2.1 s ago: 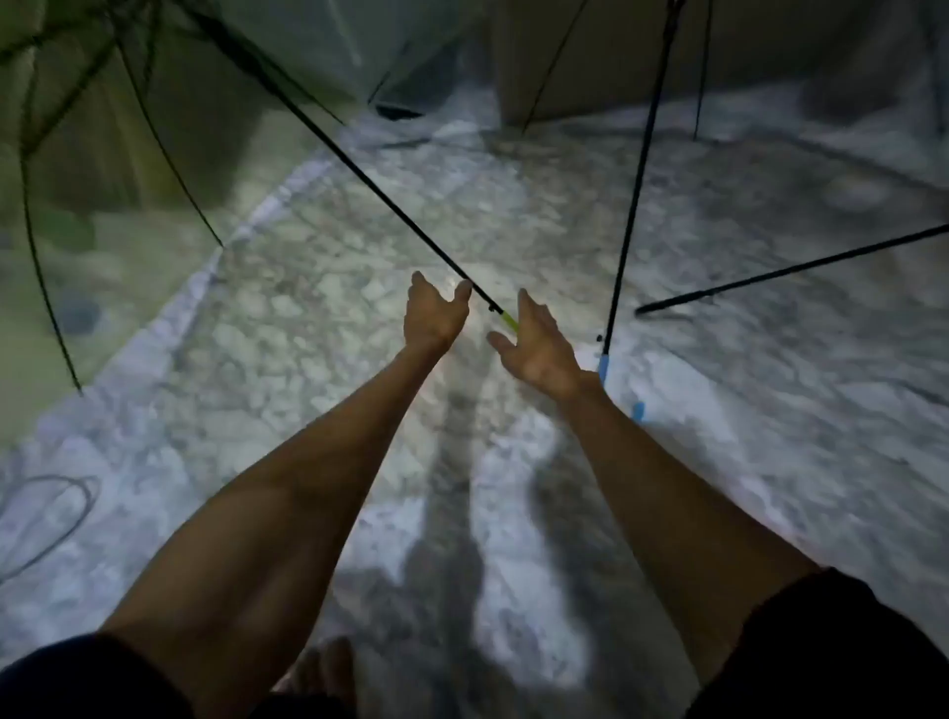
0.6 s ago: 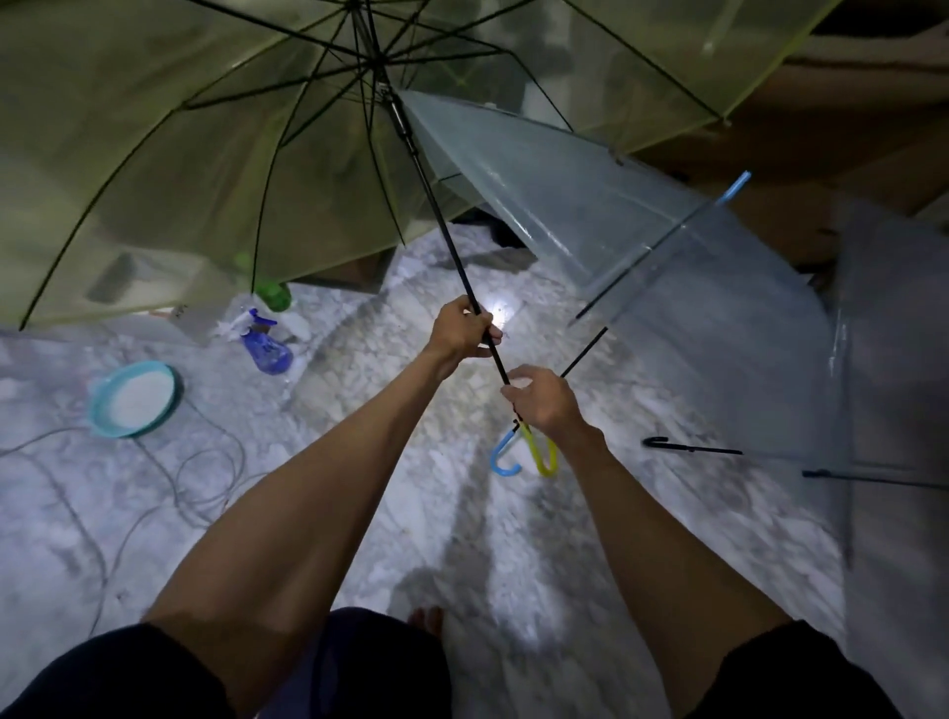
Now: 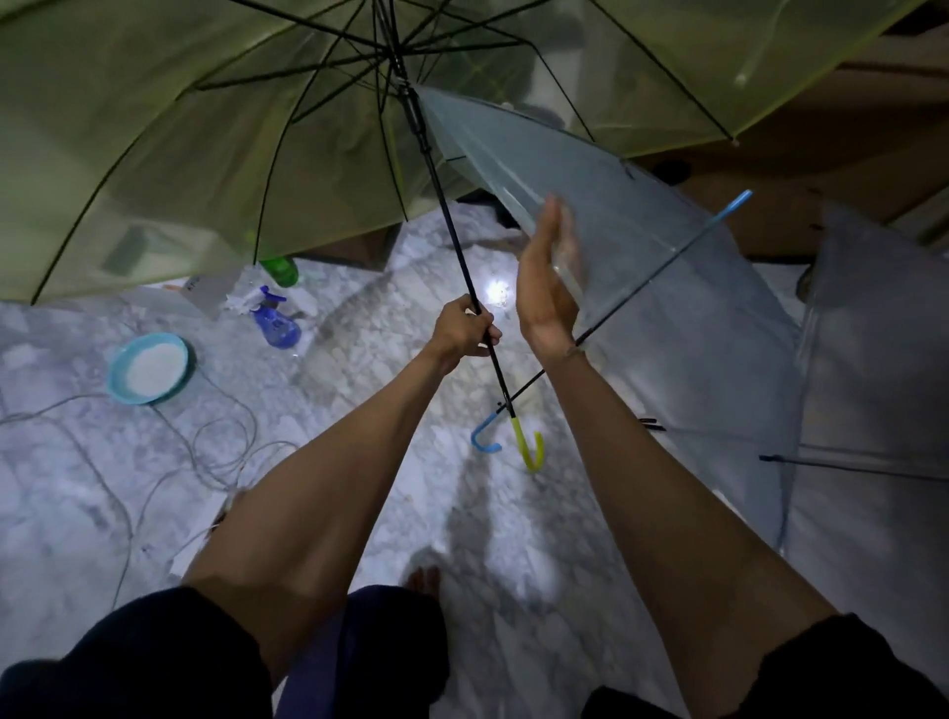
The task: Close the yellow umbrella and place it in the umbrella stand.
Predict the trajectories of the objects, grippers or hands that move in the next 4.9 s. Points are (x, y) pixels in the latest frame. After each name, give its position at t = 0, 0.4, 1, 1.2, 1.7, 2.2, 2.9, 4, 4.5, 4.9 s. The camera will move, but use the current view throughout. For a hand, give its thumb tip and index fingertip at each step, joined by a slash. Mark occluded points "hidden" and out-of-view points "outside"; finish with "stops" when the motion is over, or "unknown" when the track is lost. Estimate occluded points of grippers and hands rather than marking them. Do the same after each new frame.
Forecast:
yellow translucent umbrella: (403, 89) (377, 40) (335, 24) (312, 50) (243, 106) (244, 109) (226, 175) (202, 147) (207, 165) (231, 150)
blue translucent umbrella: (667, 297) (670, 305) (669, 295) (663, 292) (624, 297) (624, 313) (628, 326) (605, 378) stops
left hand: (487, 318)/(486, 315) (470, 312)/(469, 310) (419, 325)/(424, 326) (400, 346)/(398, 344) (366, 398)/(363, 398) (320, 268)/(325, 270) (279, 315)/(289, 318) (247, 321)/(245, 316) (246, 305)/(246, 315) (262, 315)/(273, 298)
right hand: (549, 201)/(544, 199) (563, 165)/(535, 179) (576, 1)/(595, 74) (508, 50)/(526, 115) (455, 93)/(444, 127) (414, 147)/(390, 185) (405, 75)/(402, 121) (404, 165)/(466, 222) (404, 141)/(446, 174) (420, 136)/(444, 174)

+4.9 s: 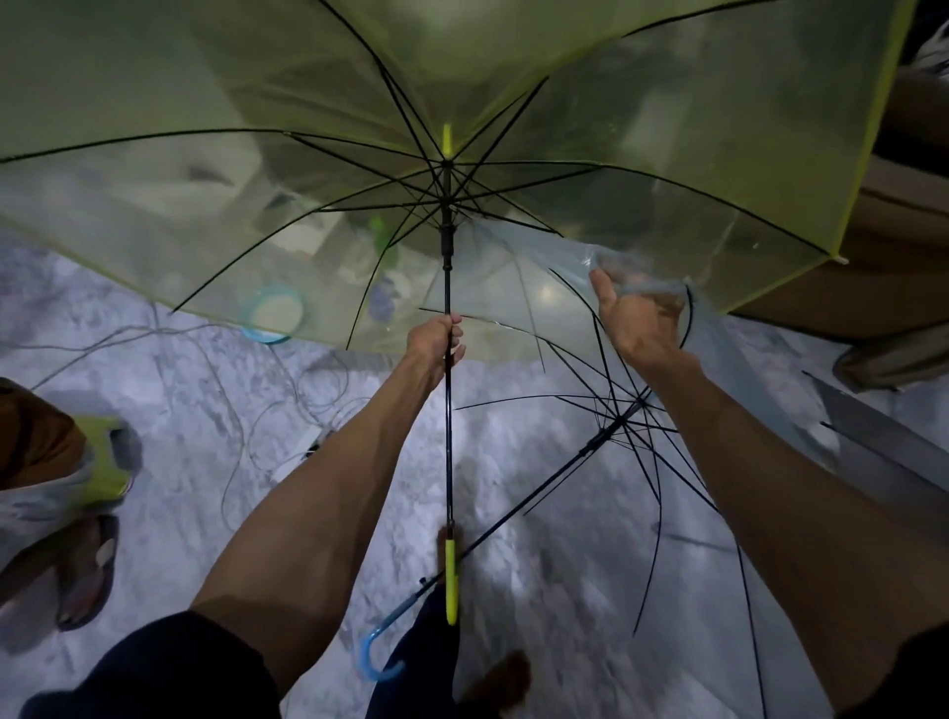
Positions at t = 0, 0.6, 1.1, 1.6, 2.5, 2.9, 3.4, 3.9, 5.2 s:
yellow translucent umbrella: (448, 215) (449, 237) (409, 291) (397, 287) (377, 293) (384, 301) (367, 296) (360, 311) (420, 252)
blue translucent umbrella: (645, 408) (676, 364) (625, 370) (614, 356) (601, 345) (599, 348) (595, 346) (590, 343) (658, 309)
left hand: (449, 328)/(462, 321) (465, 339)/(479, 327) (461, 362)/(459, 364) (430, 370)/(433, 369) (399, 321)/(411, 333) (407, 329)/(415, 333) (402, 324)/(405, 329) (392, 347)/(392, 351) (447, 281)/(452, 284)
right hand: (598, 269)/(599, 281) (607, 285)/(624, 315) (530, 318)/(526, 323) (531, 298)/(530, 304) (505, 306)/(504, 322) (517, 312)/(521, 332) (499, 308)/(498, 317) (498, 286)/(494, 296) (598, 263)/(603, 254)

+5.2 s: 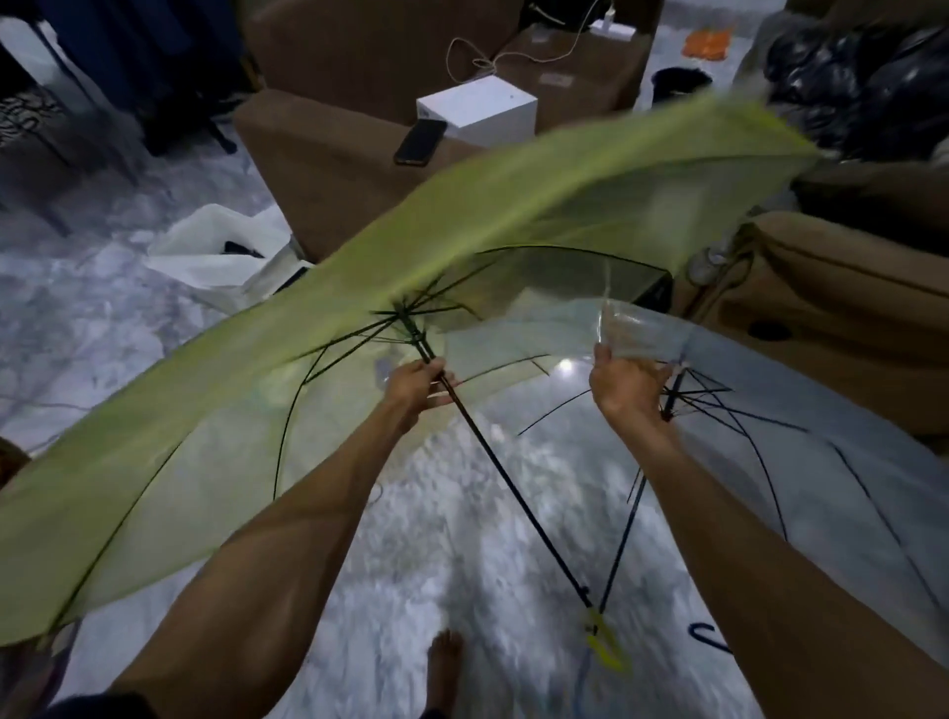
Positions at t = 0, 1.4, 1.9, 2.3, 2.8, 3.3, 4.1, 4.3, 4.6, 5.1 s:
yellow translucent umbrella: (415, 334) (383, 322) (452, 266) (562, 199) outside outside hidden hidden hidden hidden
blue translucent umbrella: (675, 408) (624, 412) (667, 406) stops
left hand: (443, 365)/(447, 368) (419, 358)/(427, 367) (491, 310)/(498, 317) (596, 260)/(603, 270) outside outside unknown
right hand: (605, 354)/(611, 343) (669, 342)/(668, 345) (610, 487)/(591, 502) (732, 491)/(704, 504) outside outside unknown

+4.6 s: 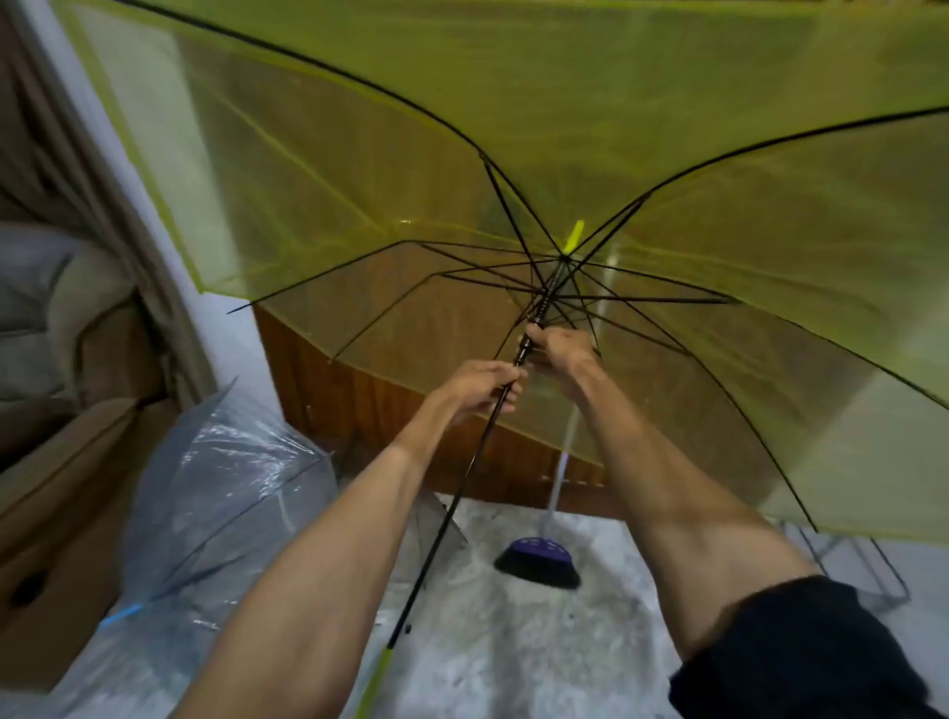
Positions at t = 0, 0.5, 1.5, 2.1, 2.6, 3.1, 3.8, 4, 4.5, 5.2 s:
yellow translucent umbrella: (543, 304) (842, 378) outside outside outside outside outside outside outside outside
left hand: (517, 372)/(524, 378) (731, 456)/(748, 477) outside (875, 654)/(885, 689) (915, 664)/(897, 682) outside outside outside outside outside
right hand: (531, 335)/(525, 341) (794, 404)/(779, 404) outside outside outside outside outside outside outside outside

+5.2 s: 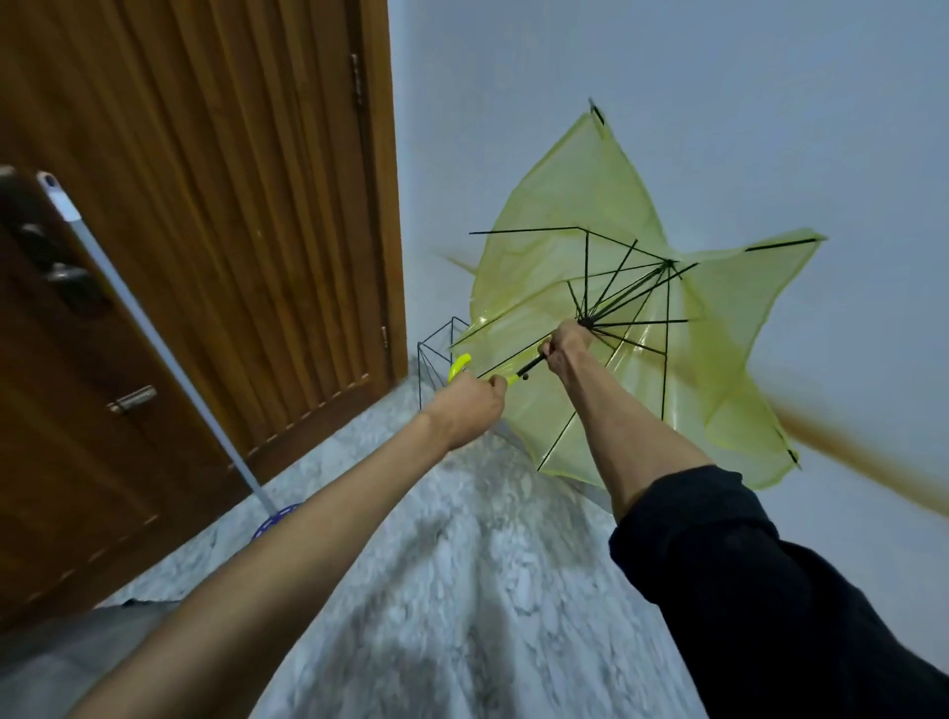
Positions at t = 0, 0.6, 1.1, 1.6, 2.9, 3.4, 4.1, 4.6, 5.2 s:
yellow translucent umbrella: (611, 308) (565, 393) (572, 404) (563, 383) (562, 388) (556, 397) (537, 333) (530, 288) (530, 280)
left hand: (477, 391)/(495, 366) (509, 436)/(518, 429) (506, 464)/(508, 444) (525, 407)/(528, 401) (542, 419)/(542, 408) (534, 420)/(537, 409) (489, 341)/(511, 286) (535, 296)/(554, 278) (548, 284)/(556, 275)
right hand: (565, 341)/(559, 331) (551, 419)/(541, 408) (555, 426)/(545, 417) (550, 410)/(542, 404) (560, 412)/(554, 407) (543, 415)/(537, 414) (572, 375)/(578, 385) (614, 323)/(618, 327) (661, 308)/(675, 282)

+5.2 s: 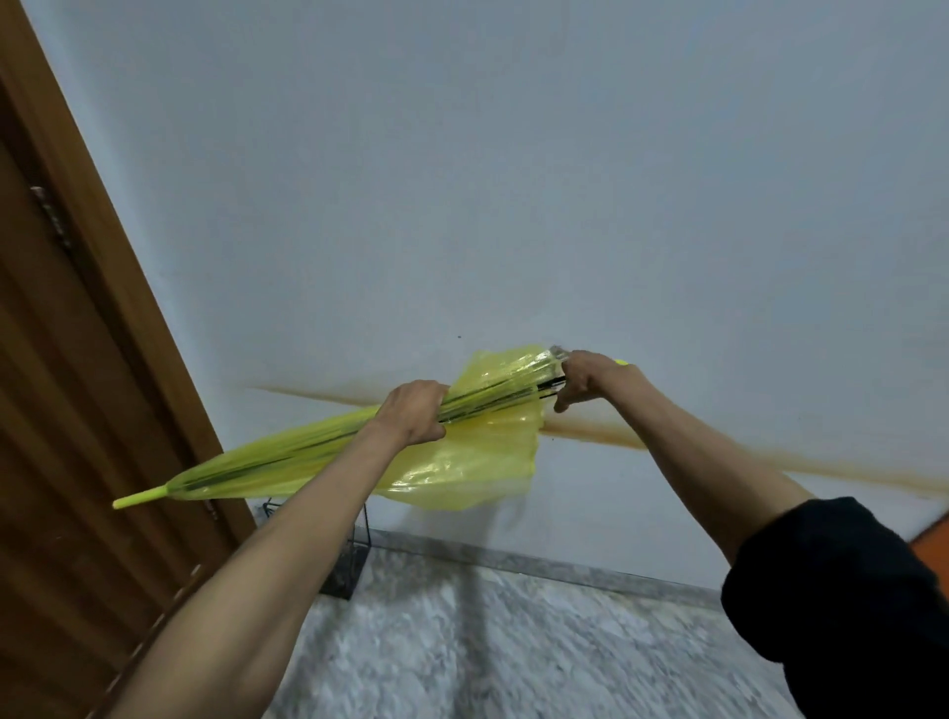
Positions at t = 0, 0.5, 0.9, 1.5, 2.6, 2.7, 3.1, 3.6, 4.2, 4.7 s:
yellow translucent umbrella: (408, 427) (400, 406) (392, 429) (430, 390) (402, 380) (391, 385) (420, 369) (430, 332) (465, 319) (418, 348)
left hand: (433, 426)/(437, 411) (440, 416)/(444, 404) (468, 448)/(450, 426) (469, 396)/(472, 385) (473, 397)/(465, 379) (482, 401)/(465, 380) (512, 398)/(486, 371) (479, 356)/(482, 349) (490, 364)/(500, 308) (481, 366)/(470, 356)
right hand: (560, 413)/(557, 378) (487, 452)/(475, 363) (505, 424)/(498, 385) (513, 412)/(518, 360) (508, 392)/(524, 351) (502, 401)/(507, 319) (545, 354)/(530, 324) (510, 382)/(518, 289) (551, 352)/(538, 300) (515, 383)/(515, 293)

